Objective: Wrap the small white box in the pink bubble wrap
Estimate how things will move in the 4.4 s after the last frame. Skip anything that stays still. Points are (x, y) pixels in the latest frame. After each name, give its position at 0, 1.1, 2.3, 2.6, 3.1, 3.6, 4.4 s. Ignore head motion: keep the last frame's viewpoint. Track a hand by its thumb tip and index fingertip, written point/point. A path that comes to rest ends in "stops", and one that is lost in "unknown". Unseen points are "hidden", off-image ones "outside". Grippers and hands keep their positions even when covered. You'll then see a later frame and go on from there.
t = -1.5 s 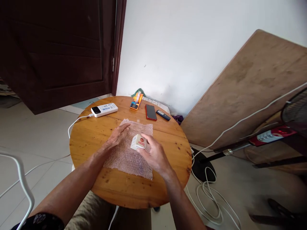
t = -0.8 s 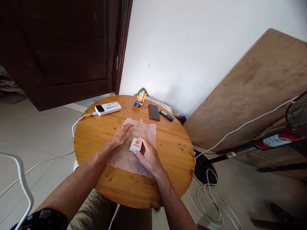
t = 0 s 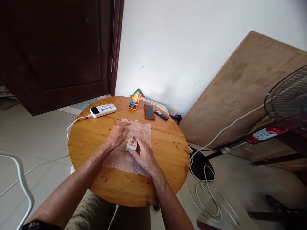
small white box: (131, 144) (132, 145) (133, 144) (133, 145) (133, 148) (133, 150) (133, 152)
pink bubble wrap sheet: (130, 149) (130, 149) (133, 135) (132, 134) (133, 139) (132, 139) (134, 142)
left hand: (127, 127)/(132, 124) (118, 164)/(120, 159) (127, 147)/(127, 149) (128, 148)/(128, 150) (128, 149)/(127, 152) (129, 147)/(128, 150) (129, 146)/(128, 149)
right hand: (133, 151)/(132, 137) (137, 170)/(132, 157) (134, 149)/(129, 137) (134, 149)/(129, 140) (139, 152)/(136, 145) (140, 148)/(140, 151) (140, 149)/(141, 152)

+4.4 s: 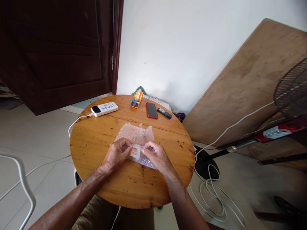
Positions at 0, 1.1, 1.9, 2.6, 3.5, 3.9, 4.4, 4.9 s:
pink bubble wrap sheet: (136, 142) (137, 141) (134, 140) (137, 140) (140, 140) (141, 147) stops
left hand: (131, 146)/(131, 149) (120, 147)/(122, 138) (116, 148)/(115, 152) (123, 147)/(119, 151) (132, 158)/(139, 157) (133, 157)/(138, 159) (133, 161)/(138, 158) (134, 160)/(137, 161)
right hand: (143, 149)/(144, 152) (134, 157)/(130, 149) (133, 155)/(130, 150) (133, 155)/(129, 152) (142, 159)/(134, 144) (158, 159)/(157, 151) (145, 155)/(144, 149) (147, 152)/(151, 156)

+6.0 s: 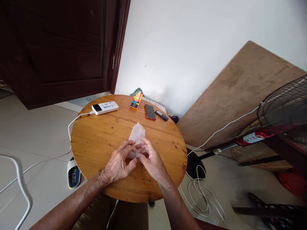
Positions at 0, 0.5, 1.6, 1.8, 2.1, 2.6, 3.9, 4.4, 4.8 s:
pink bubble wrap sheet: (137, 141) (136, 140) (135, 145) (135, 145) (136, 141) (136, 142) (136, 140) (137, 148) (134, 155)
left hand: (134, 160)/(138, 154) (132, 153)/(129, 157) (132, 137)/(130, 140) (132, 138)/(131, 140) (135, 146)/(139, 143) (136, 152)/(137, 154) (134, 153)/(138, 146) (131, 152)/(130, 146) (129, 154)/(133, 145)
right hand: (140, 155)/(139, 139) (140, 158)/(137, 140) (139, 158)/(135, 144) (139, 156)/(135, 144) (138, 156)/(137, 140) (147, 138)/(146, 136) (138, 131)/(138, 129) (141, 144)/(142, 146) (141, 160)/(137, 160)

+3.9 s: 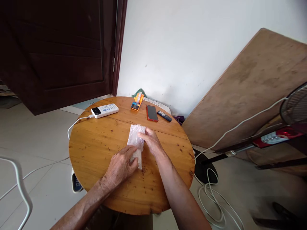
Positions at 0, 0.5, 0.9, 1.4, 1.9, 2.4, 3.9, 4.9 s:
small white box: hidden hidden hidden hidden (136, 168) (137, 162) (137, 161) (138, 160)
pink bubble wrap sheet: (136, 144) (136, 152) (133, 160) (133, 161) (137, 162) (137, 159) stops
left hand: (134, 158)/(138, 150) (131, 156)/(130, 150) (129, 159)/(133, 149) (128, 160)/(137, 150) (136, 152)/(133, 157) (138, 159)/(139, 144) (139, 157)/(136, 140) (138, 155)/(135, 141)
right hand: (138, 134)/(138, 132) (140, 149)/(141, 150) (141, 166)/(136, 165) (142, 166)/(134, 163) (140, 153)/(139, 153) (138, 156)/(142, 142) (144, 155)/(141, 144) (144, 145)/(140, 148)

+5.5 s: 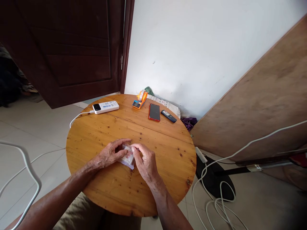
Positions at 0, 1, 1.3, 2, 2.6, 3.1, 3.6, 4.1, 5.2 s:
right hand: (135, 147)/(130, 148) (132, 150)/(126, 150) (133, 150)/(127, 151) (133, 151)/(128, 152) (132, 152)/(127, 153) (133, 153)/(127, 155) (132, 154)/(126, 155) (135, 152)/(128, 149) (136, 152)/(128, 150)

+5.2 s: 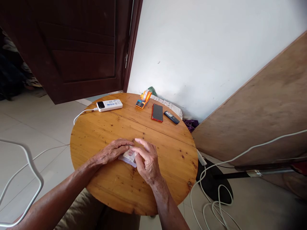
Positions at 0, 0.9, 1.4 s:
left hand: (130, 146)/(134, 145) (130, 147)/(134, 142) (127, 143)/(128, 134)
right hand: (139, 152)/(131, 150) (142, 149)/(136, 144) (144, 148)/(139, 148)

